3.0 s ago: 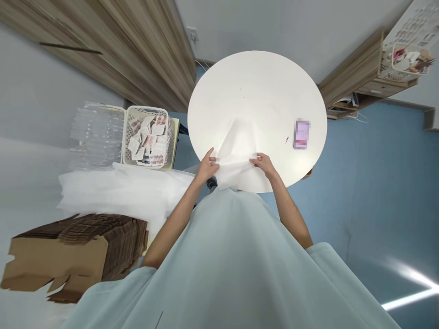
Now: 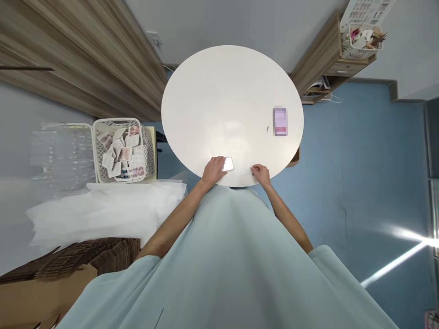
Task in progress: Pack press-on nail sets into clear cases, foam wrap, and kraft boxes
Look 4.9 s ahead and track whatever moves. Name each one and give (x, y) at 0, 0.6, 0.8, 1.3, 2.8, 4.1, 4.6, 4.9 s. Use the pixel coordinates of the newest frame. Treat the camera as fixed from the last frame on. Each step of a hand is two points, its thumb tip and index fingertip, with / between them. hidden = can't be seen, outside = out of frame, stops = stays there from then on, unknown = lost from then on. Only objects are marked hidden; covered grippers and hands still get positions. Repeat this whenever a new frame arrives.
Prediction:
white foam wrap sheet: (231, 142) (224, 140) (219, 139) (218, 139) (219, 138) (215, 135) (215, 133) (215, 141)
left hand: (225, 172)/(228, 160) (222, 170)/(219, 158) (216, 170)/(215, 163) (218, 170)/(218, 170) (228, 177)/(229, 168) (215, 159)/(215, 163) (216, 162)/(222, 157) (221, 174)/(222, 165)
right hand: (252, 168)/(252, 169) (238, 167)/(238, 170) (226, 171)/(226, 174) (221, 177)/(220, 180) (228, 169)/(231, 170) (225, 154)/(225, 152) (222, 163)/(220, 157) (225, 171)/(221, 163)

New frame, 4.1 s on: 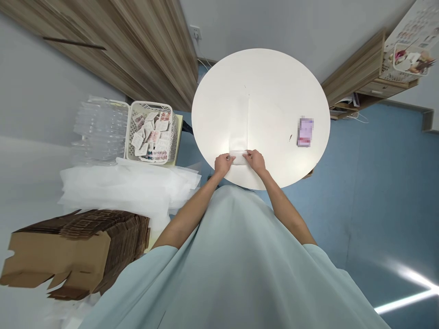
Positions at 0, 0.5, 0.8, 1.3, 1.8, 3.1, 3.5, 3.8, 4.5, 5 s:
white foam wrap sheet: (239, 133) (240, 132) (237, 139) (236, 136) (235, 136) (237, 148) (238, 143) (237, 144) (236, 162) (236, 156)
left hand: (234, 156)/(232, 161) (234, 159)/(240, 156) (237, 172)/(239, 163) (236, 158)/(235, 158) (229, 154)/(227, 155) (233, 171)/(234, 159) (233, 154)/(228, 161) (230, 153)/(229, 151) (232, 181)/(234, 167) (234, 160)/(228, 164)
right hand: (245, 154)/(245, 152) (240, 162)/(238, 156) (241, 170)/(239, 162) (241, 158)/(241, 155) (243, 151)/(244, 145) (238, 171)/(238, 161) (242, 153)/(243, 157) (244, 153)/(246, 148) (239, 179)/(238, 168) (244, 161)/(244, 161)

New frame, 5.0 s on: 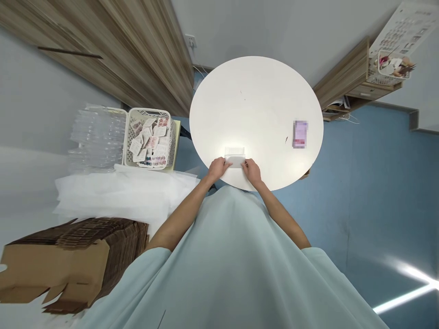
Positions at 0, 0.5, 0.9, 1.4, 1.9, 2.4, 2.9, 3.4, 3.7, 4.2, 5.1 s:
white foam wrap sheet: (235, 159) (234, 159) (229, 166) (239, 157) (234, 160) (220, 164) stops
kraft cardboard mailer box: (54, 271) (54, 271) (54, 271) (54, 271) (54, 271) (54, 271) (54, 271) (54, 271) (61, 270) (62, 265) outside
left hand: (232, 163)/(227, 167) (230, 161)/(235, 156) (226, 170)/(224, 160) (242, 165)/(237, 157) (232, 166)/(229, 157) (217, 170)/(215, 161) (212, 174)/(209, 162) (132, 249)/(129, 238) (108, 266)/(106, 258) (93, 267)/(106, 255) outside
right hand: (243, 163)/(242, 164) (240, 164)/(235, 157) (232, 173)/(234, 166) (246, 158)/(244, 162) (239, 165)/(237, 159) (225, 170)/(224, 161) (226, 176)/(227, 165) (166, 232)/(171, 215) (124, 266)/(127, 250) (118, 265)/(106, 252) (115, 281)/(103, 265)

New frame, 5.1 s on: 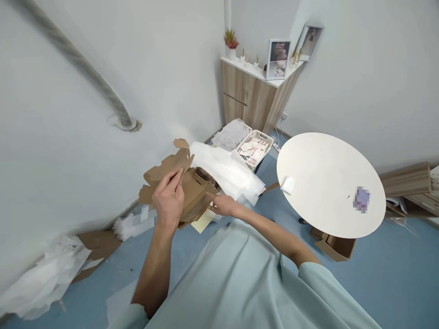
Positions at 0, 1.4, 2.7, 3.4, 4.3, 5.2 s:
kraft cardboard mailer box: (168, 174) (327, 191) (329, 189) (331, 190) (337, 189) (340, 187)
left hand: (180, 179)/(186, 168) (310, 206)/(317, 207) (301, 192)/(305, 183) (302, 190)/(304, 185) (310, 192)/(308, 189) (306, 191)/(305, 191)
right hand: (210, 207)/(207, 193) (338, 210)/(336, 210) (316, 206)/(330, 188) (318, 202)/(327, 191) (318, 203)/(327, 190) (325, 202)/(331, 194)

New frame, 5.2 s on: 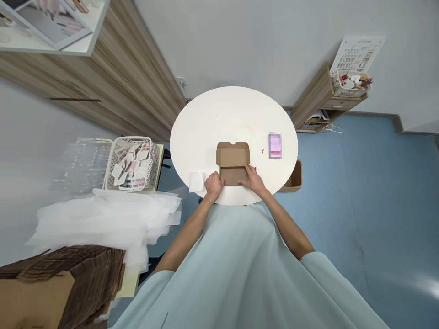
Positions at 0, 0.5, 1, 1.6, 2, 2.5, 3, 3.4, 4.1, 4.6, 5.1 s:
white foam wrap sheet: (197, 181) (197, 181) (197, 181) (197, 181) (197, 181) (200, 180) (231, 176) (235, 176) (233, 174) (235, 170) (235, 170)
left hand: (219, 178)/(220, 179) (219, 178)/(220, 178) (219, 178)/(220, 178) (221, 178)/(221, 179) (200, 182)/(189, 181) (200, 183)/(193, 182) (224, 174)/(225, 167) (228, 173)/(225, 165) (228, 174)/(230, 172) (222, 156)/(215, 145) (223, 160)/(218, 144)
right hand: (241, 179)/(244, 165) (255, 179)/(255, 180) (246, 176)/(246, 177) (249, 176)/(249, 178) (251, 177)/(252, 183) (247, 176)/(247, 182) (238, 176)/(236, 166) (241, 174)/(239, 171) (238, 178)/(237, 177) (249, 158)/(255, 151) (249, 158)/(254, 145)

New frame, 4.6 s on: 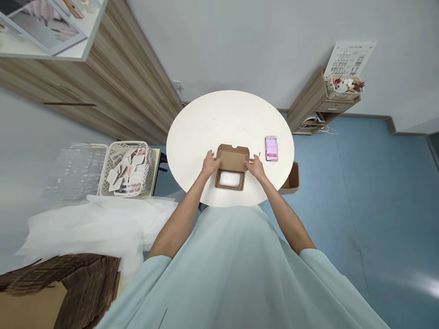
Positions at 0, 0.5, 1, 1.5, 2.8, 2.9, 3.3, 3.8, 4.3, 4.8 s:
kraft cardboard mailer box: (232, 167) (233, 166) (233, 177) (233, 180) (234, 187) (235, 186) (235, 187) (234, 184) (233, 182) (234, 187)
left hand: (219, 160)/(212, 149) (220, 164)/(215, 149) (225, 185)/(223, 168) (223, 190)/(223, 180) (223, 190)/(223, 188) (222, 191)/(223, 189) (223, 193)/(222, 188) (223, 192)/(224, 189) (222, 192)/(222, 187) (223, 188)/(224, 188)
right hand: (246, 161)/(252, 154) (246, 161)/(250, 148) (247, 184)/(245, 167) (247, 190)/(247, 180) (250, 188)/(249, 187) (250, 188)/(249, 188) (250, 188)/(250, 186) (249, 187)/(248, 186) (249, 188)/(248, 185) (251, 185)/(249, 185)

